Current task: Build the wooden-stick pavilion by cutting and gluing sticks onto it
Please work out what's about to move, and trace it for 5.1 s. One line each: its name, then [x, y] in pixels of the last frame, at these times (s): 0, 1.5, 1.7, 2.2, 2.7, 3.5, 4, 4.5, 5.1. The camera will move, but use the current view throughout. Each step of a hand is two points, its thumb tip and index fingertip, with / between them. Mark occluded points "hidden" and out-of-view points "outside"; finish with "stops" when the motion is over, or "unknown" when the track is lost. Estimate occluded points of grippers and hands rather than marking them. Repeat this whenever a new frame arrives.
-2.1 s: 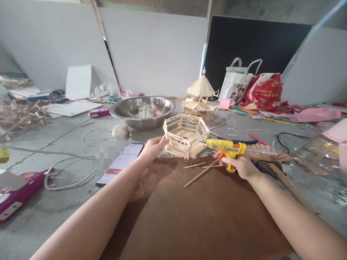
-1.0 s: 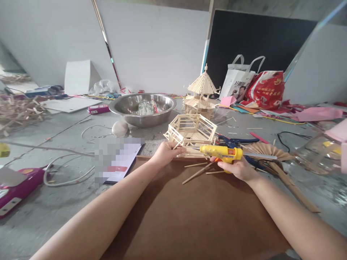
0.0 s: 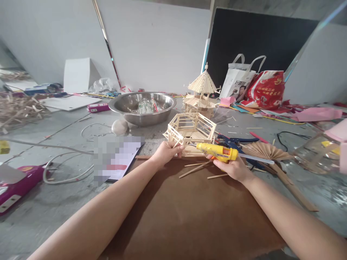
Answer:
yellow hot glue gun: [219, 152] [217, 152] [217, 152] [217, 152] [232, 145] [231, 144] [230, 144] [230, 144] [226, 148]
right hand: [214, 161]/[208, 158] [213, 162]/[206, 157] [213, 162]/[205, 157] [213, 161]/[206, 157] [224, 153]/[221, 151] [224, 152]/[220, 149] [223, 153]/[219, 151] [223, 154]/[219, 152] [219, 157]/[215, 154]

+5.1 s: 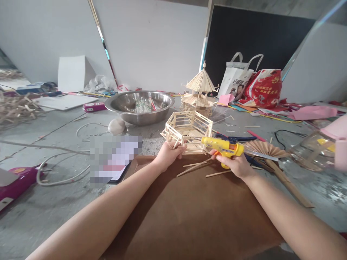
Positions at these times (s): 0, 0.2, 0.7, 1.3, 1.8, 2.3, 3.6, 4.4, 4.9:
yellow hot glue gun: [224, 147] [220, 149] [213, 151] [212, 151] [212, 151] [211, 151] [211, 151] [261, 129] [279, 137]
right hand: [217, 156]/[213, 153] [214, 159]/[210, 155] [209, 160]/[204, 157] [208, 160]/[205, 160] [208, 159]/[204, 159] [208, 160]/[205, 160] [208, 159]/[203, 159] [253, 132]/[252, 130] [274, 133]/[274, 138]

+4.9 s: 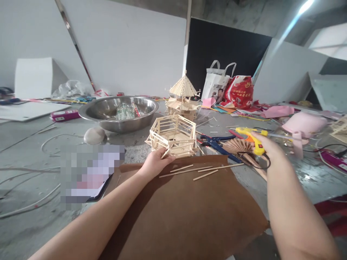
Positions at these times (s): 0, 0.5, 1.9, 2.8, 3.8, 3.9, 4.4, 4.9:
yellow hot glue gun: [253, 136] hidden [248, 150] stops
short wooden stick: [165, 152] [166, 154] [163, 152] [164, 152] [147, 144] [147, 143] [148, 141] [162, 153]
left hand: [174, 157]/[171, 157] [174, 159]/[171, 160] [170, 152]/[168, 162] [171, 153]/[170, 164] [151, 147]/[154, 147] [151, 145]/[151, 143] [152, 146]/[155, 148] [168, 155]/[163, 169]

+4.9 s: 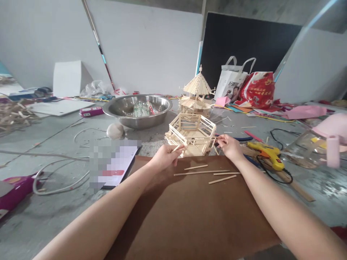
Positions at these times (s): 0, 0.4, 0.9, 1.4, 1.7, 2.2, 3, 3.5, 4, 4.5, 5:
yellow hot glue gun: [268, 152] [268, 152] [268, 152] [268, 152] [268, 152] [268, 152] [268, 152] [268, 152] [268, 152] [271, 143] [258, 129]
short wooden stick: [176, 149] [181, 149] [184, 145] [185, 144] [185, 144] [188, 147] [189, 146] [188, 145] [187, 145] stops
left hand: [183, 151]/[178, 164] [187, 152]/[188, 145] [194, 147]/[188, 158] [194, 147]/[187, 156] [194, 147]/[190, 155] [194, 148]/[189, 157] [195, 146]/[189, 154] [194, 146]/[188, 154] [193, 145]/[187, 153] [192, 146]/[188, 151] [192, 147]/[189, 149]
right hand: [218, 140]/[216, 139] [219, 139]/[217, 136] [204, 147]/[200, 141] [203, 145]/[199, 143] [204, 145]/[198, 142] [204, 145]/[199, 141] [204, 146]/[199, 139] [207, 146]/[202, 139] [266, 137]/[271, 140] [266, 146]/[282, 139] [249, 134]/[250, 130]

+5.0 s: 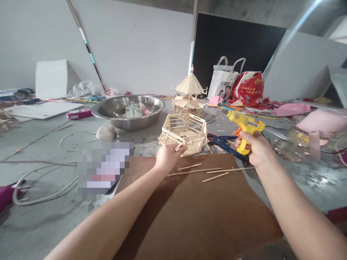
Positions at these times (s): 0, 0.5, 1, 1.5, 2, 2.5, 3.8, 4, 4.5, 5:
yellow hot glue gun: [246, 127] [220, 148] [213, 149] [213, 150] [213, 150] [213, 150] [249, 135] [249, 135] [245, 137] [237, 139]
left hand: [185, 147]/[183, 149] [185, 148]/[184, 149] [185, 148]/[183, 151] [184, 148]/[183, 149] [185, 148]/[184, 151] [185, 147]/[184, 150] [189, 147]/[183, 150] [190, 145]/[182, 152] [186, 144]/[179, 152] [183, 144]/[176, 152]
right hand: [239, 132]/[240, 129] [214, 158]/[211, 157] [208, 158]/[209, 161] [207, 158]/[207, 160] [207, 157]/[207, 161] [207, 158]/[207, 160] [240, 136]/[238, 138] [239, 136]/[237, 140] [235, 139]/[233, 142] [227, 143]/[226, 147]

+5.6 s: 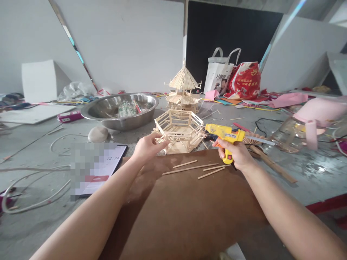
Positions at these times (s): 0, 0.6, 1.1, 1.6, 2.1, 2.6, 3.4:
yellow hot glue gun: [226, 136] [221, 139] [219, 142] stops
left hand: [168, 141]/[162, 140] [188, 137]/[184, 132] [188, 135]/[181, 133] stops
right hand: [219, 140]/[217, 143] [214, 145]/[214, 147] [212, 149]/[209, 148] [210, 150]/[207, 146] [209, 151]/[206, 149] unknown

